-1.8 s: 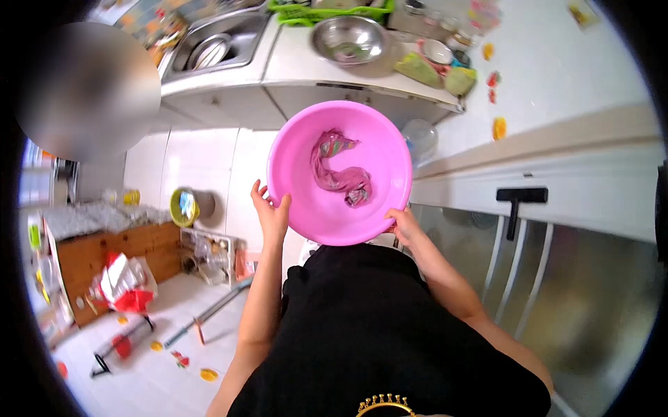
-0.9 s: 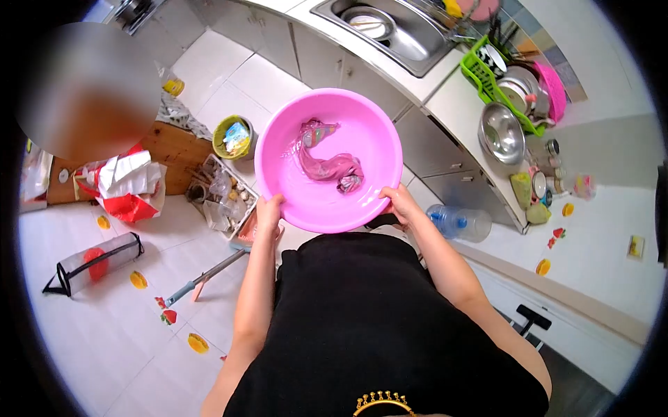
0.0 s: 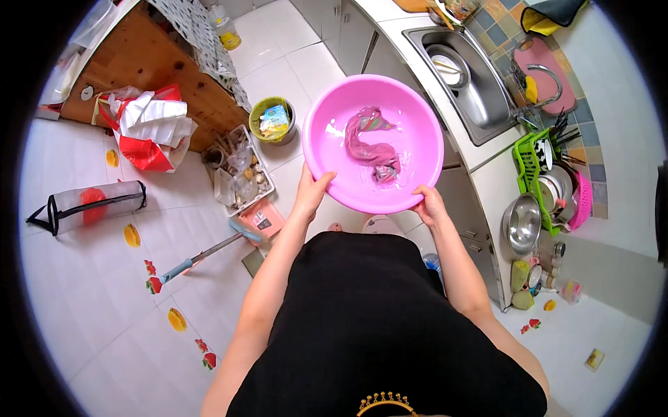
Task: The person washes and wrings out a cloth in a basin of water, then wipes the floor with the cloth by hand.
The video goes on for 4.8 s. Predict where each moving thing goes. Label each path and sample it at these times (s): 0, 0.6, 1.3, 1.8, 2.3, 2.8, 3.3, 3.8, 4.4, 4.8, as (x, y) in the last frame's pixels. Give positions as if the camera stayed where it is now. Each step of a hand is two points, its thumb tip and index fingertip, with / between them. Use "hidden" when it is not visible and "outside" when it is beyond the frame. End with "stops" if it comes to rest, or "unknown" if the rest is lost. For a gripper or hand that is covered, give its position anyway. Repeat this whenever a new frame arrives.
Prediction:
pink plastic basin: (373, 144) (375, 71) (358, 45) (335, 31) (316, 14) (308, 1) outside outside outside outside
left hand: (333, 171)/(322, 154) (353, 92)/(341, 85) (340, 59)/(330, 56) (309, 39)/(302, 36) (279, 14)/(276, 11) outside outside outside outside outside
right hand: (414, 189)/(408, 183) (430, 91)/(423, 89) (413, 48)/(406, 49) (378, 29)/(374, 32) (345, 10)/(342, 13) outside outside outside outside outside

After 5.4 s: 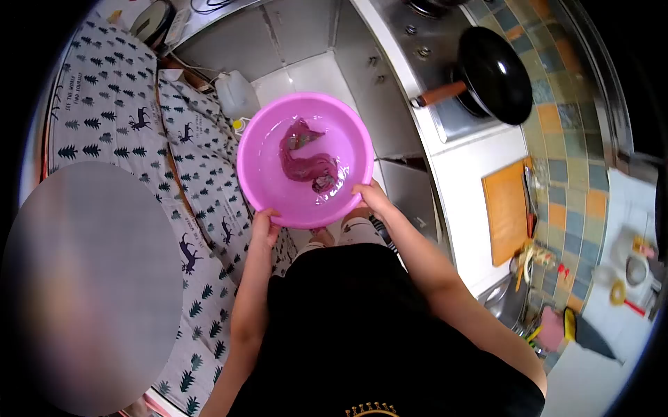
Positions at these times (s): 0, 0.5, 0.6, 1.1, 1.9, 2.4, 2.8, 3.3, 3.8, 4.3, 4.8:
pink plastic basin: (305, 161) (315, 149) (316, 146) (315, 144) (317, 140) (316, 135) stops
black rolling stool: (385, 235) (385, 235) (385, 235) (385, 235) (352, 254) (338, 236) hidden hidden hidden hidden hidden
gray cabinet door: (411, 196) (411, 196) (411, 196) (411, 196) (411, 196) (411, 196) (411, 196) (422, 205) (421, 200) (421, 195) (422, 191)
left hand: (276, 211)/(276, 203) (293, 185)/(291, 180) (294, 178)/(291, 173) (295, 165)/(293, 162) (294, 154)/(294, 150) (292, 139)/(284, 126) (352, 152)/(361, 149) (402, 220)/(414, 218) (402, 218)/(418, 212) stops
right hand: (351, 189)/(349, 181) (355, 154)/(353, 151) (354, 149)/(351, 142) (381, 199)/(378, 196) (374, 213)/(376, 210) (371, 199)/(372, 199) (382, 188)/(381, 188) (415, 223)/(417, 226) (419, 215)/(420, 219) (423, 214)/(421, 219) (415, 214)/(413, 219)

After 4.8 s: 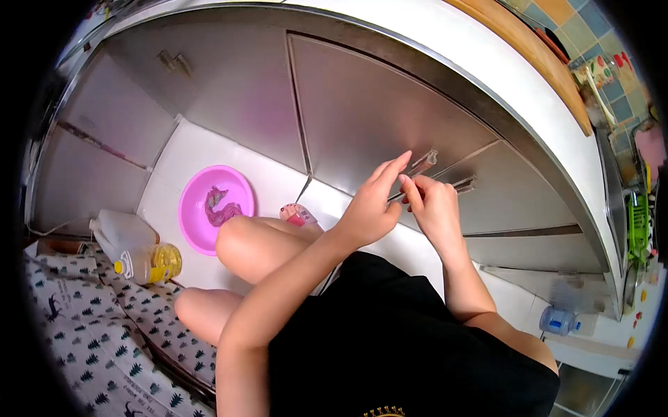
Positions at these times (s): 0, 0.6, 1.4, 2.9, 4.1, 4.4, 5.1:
pink patterned cloth: (219, 208) (219, 208) (218, 212) (204, 219) (197, 211) (195, 208) (201, 222)
gray cabinet door: (371, 120) (176, 160) stops
left hand: (389, 201)/(409, 154) (183, 187)/(170, 145) (218, 231)/(219, 228) (195, 234)/(194, 237) (209, 212)/(205, 208) (193, 203)/(197, 205) (193, 216)/(203, 210)
right hand: (403, 178)/(410, 192) (168, 180)/(170, 172) (221, 214)/(221, 211) (218, 197)/(216, 193) (201, 209)/(190, 205) (213, 216)/(195, 206) (209, 231)/(200, 225)

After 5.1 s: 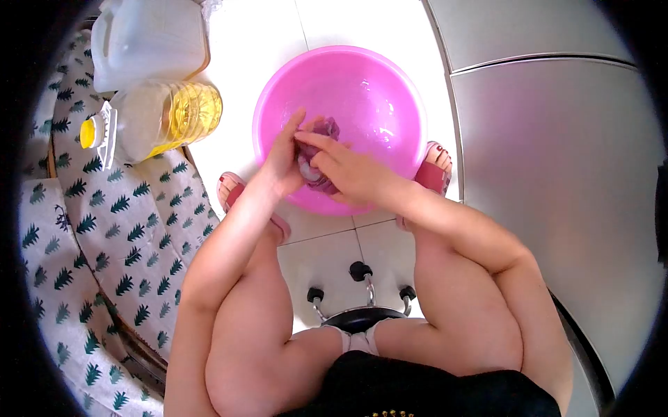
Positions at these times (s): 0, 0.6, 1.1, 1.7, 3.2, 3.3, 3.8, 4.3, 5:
pink patterned cloth: (317, 154) (332, 134) (340, 146) (338, 141) (343, 153) (343, 151) (340, 149) (332, 139) (330, 136)
left hand: (304, 116)/(326, 117) (303, 103)/(317, 111) (326, 116)/(326, 129) (331, 121)/(323, 106) (337, 158)/(338, 148) (336, 156)/(337, 145) (342, 173)/(328, 155) (319, 142)/(318, 126) (299, 148)/(297, 118)
right hand: (321, 191)/(312, 165) (341, 115)/(340, 127) (344, 124)/(336, 143) (354, 149)/(347, 120) (338, 173)/(340, 169) (338, 172)/(340, 169) (349, 161)/(344, 139) (349, 136)/(358, 121) (347, 141)/(344, 133)

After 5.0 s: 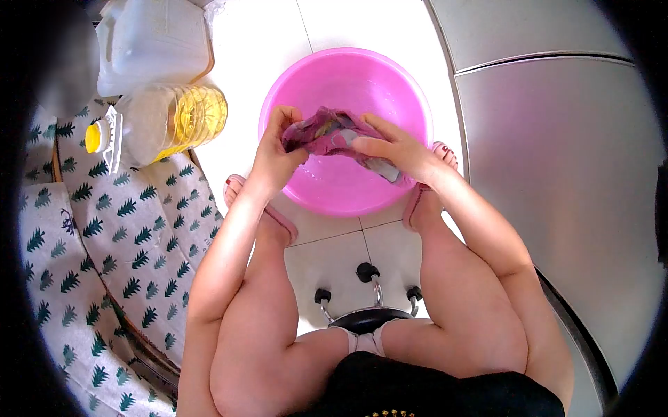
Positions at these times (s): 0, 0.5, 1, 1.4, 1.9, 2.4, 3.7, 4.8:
pink patterned cloth: (336, 139) (335, 145) (312, 126) (286, 95) (283, 58) (266, 6) (259, 9) (285, 35)
left hand: (306, 150)/(303, 120) (325, 144)/(326, 134) (274, 94)/(296, 91) (248, 71)/(273, 54) (234, 59)/(250, 42) (223, 11)/(228, 2) (269, 7)/outside (266, 57)/(265, 34)
right hand: (353, 143)/(350, 135) (351, 161)/(362, 143) (346, 134)/(354, 118) (274, 105)/(268, 94) (306, 34)/(305, 30) outside (267, 10)/outside (307, 29)/(279, 20)

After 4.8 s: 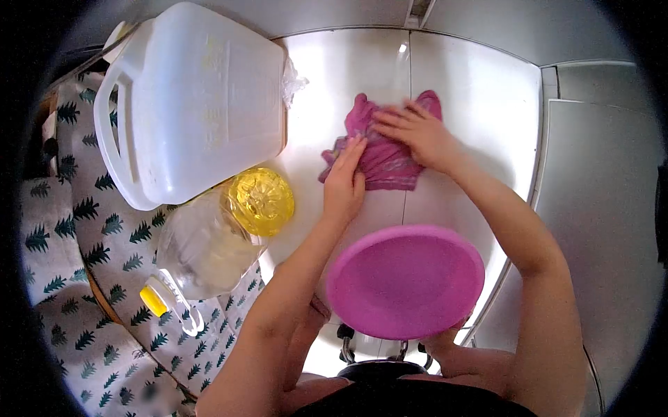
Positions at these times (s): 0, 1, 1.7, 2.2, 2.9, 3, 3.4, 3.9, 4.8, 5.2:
pink patterned cloth: (382, 148) (346, 142) (346, 131) (339, 102) (355, 131) (367, 133) (387, 115) (334, 58) (423, 74) (417, 70)
left hand: (354, 172)/(359, 139) (317, 180)/(296, 148) (321, 179)/(306, 152) (323, 173)/(309, 145) (323, 156)/(311, 134) (323, 147)/(314, 127) (327, 142)/(321, 111) (344, 123)/(321, 95) (373, 137)/(321, 95) unknown
right hand: (408, 145)/(379, 120) (334, 168)/(307, 156) (329, 163)/(309, 148) (318, 110)/(303, 80) (339, 174)/(320, 150) (351, 175)/(331, 150) (368, 128)/(350, 97) (299, 60)/(282, 40) (405, 68)/(403, 36) (388, 67)/(390, 36)

